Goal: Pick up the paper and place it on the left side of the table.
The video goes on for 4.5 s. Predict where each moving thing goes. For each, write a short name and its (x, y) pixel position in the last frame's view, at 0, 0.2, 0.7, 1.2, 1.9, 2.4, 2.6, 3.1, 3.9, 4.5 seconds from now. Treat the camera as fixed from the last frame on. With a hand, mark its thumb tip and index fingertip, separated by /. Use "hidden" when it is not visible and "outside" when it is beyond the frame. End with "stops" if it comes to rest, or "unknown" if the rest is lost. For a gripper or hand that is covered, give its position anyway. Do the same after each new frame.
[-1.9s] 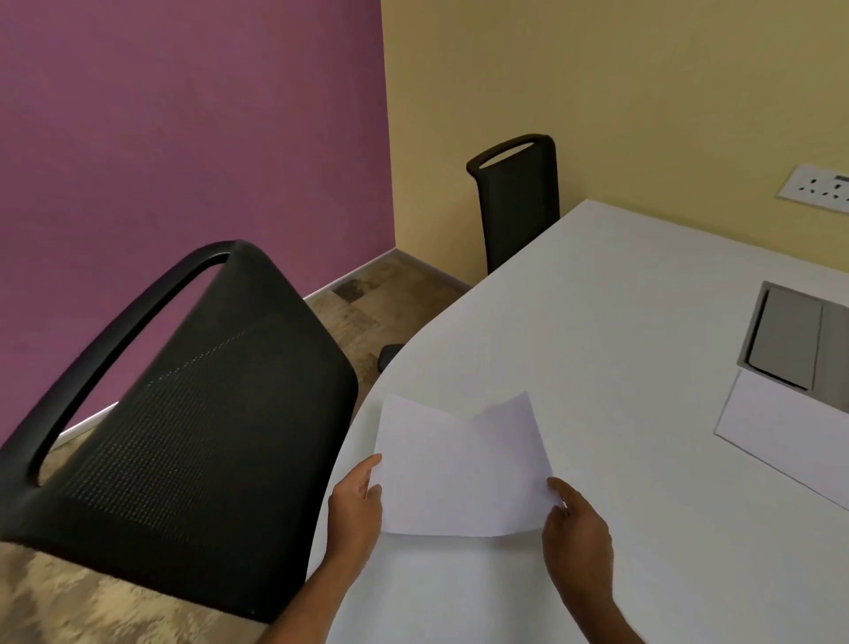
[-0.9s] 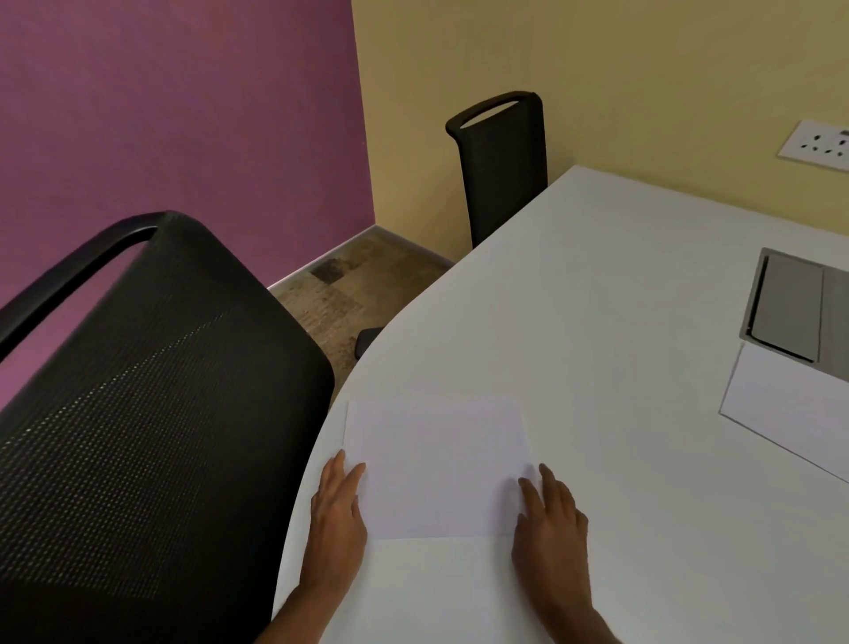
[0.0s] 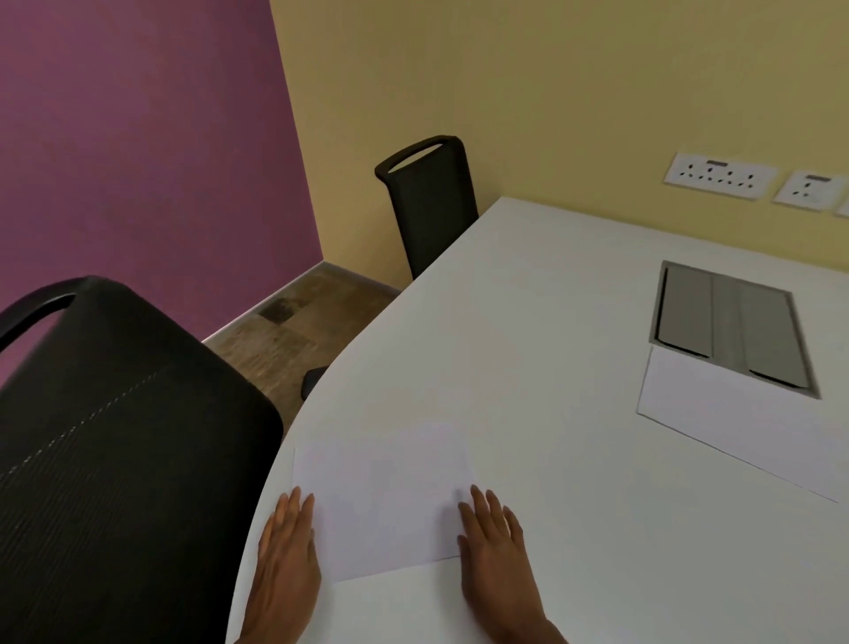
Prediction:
left hand: (312, 519)/(308, 496) (346, 486)/(332, 463) (569, 356)/(533, 298) outside outside (746, 405)/(734, 367) (703, 417)/(691, 383) (666, 413)/(652, 394) (656, 411)/(651, 391) (670, 421)/(660, 398)
right hand: (471, 550)/(469, 524) (491, 518)/(486, 504) (733, 396)/(715, 341) outside outside outside outside (809, 481)/(830, 473) (800, 473)/(841, 476) (842, 480)/(835, 469)

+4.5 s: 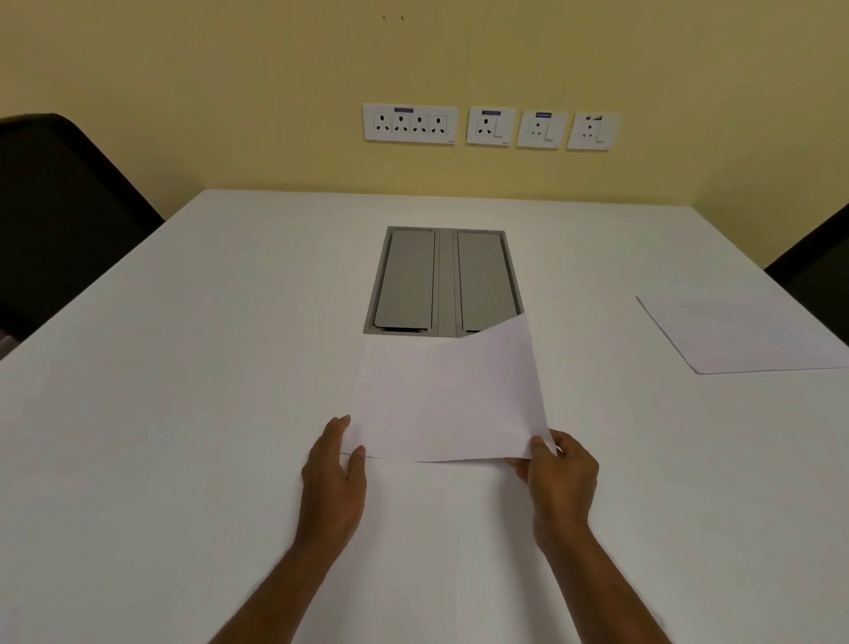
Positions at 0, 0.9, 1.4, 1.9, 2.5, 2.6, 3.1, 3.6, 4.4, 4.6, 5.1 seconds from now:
white paper sheet: (448, 397) (476, 409) hidden hidden hidden hidden hidden hidden hidden hidden outside
left hand: (358, 449)/(347, 418) (113, 515)/(128, 427) unknown
right hand: (539, 445)/(531, 434) (709, 584)/(706, 551) unknown

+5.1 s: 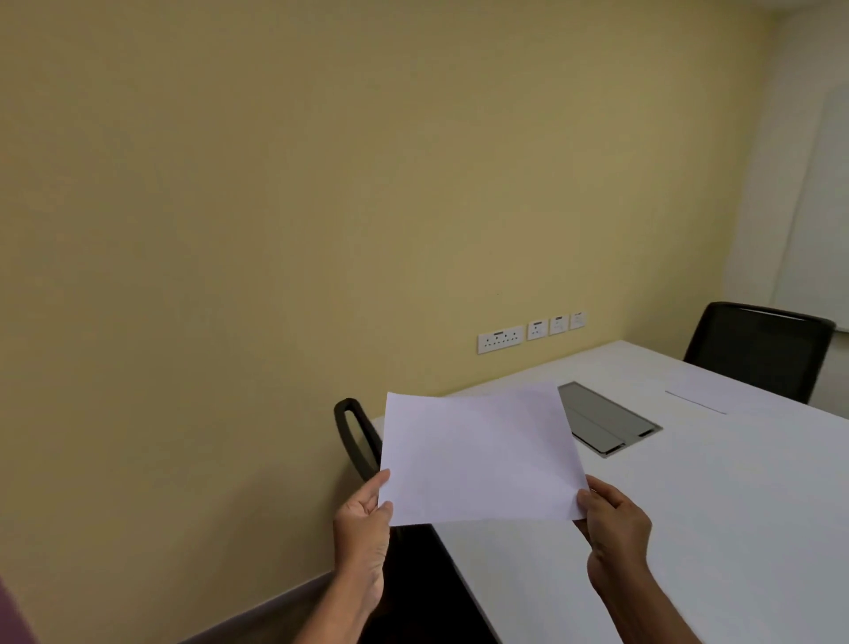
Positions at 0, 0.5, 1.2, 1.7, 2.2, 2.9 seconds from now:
white paper sheet: (480, 457) (499, 433) (477, 429) (472, 457) (471, 465) (466, 465)
left hand: (390, 509)/(391, 475) (436, 472)/(436, 447) (435, 471)/(434, 453) (442, 493)/(439, 478) (441, 497)/(439, 482) (452, 495)/(440, 479)
right hand: (580, 500)/(581, 480) (577, 456)/(574, 442) (538, 441)/(534, 430) (527, 456)/(526, 450) (523, 465)/(520, 457) (505, 474)/(504, 464)

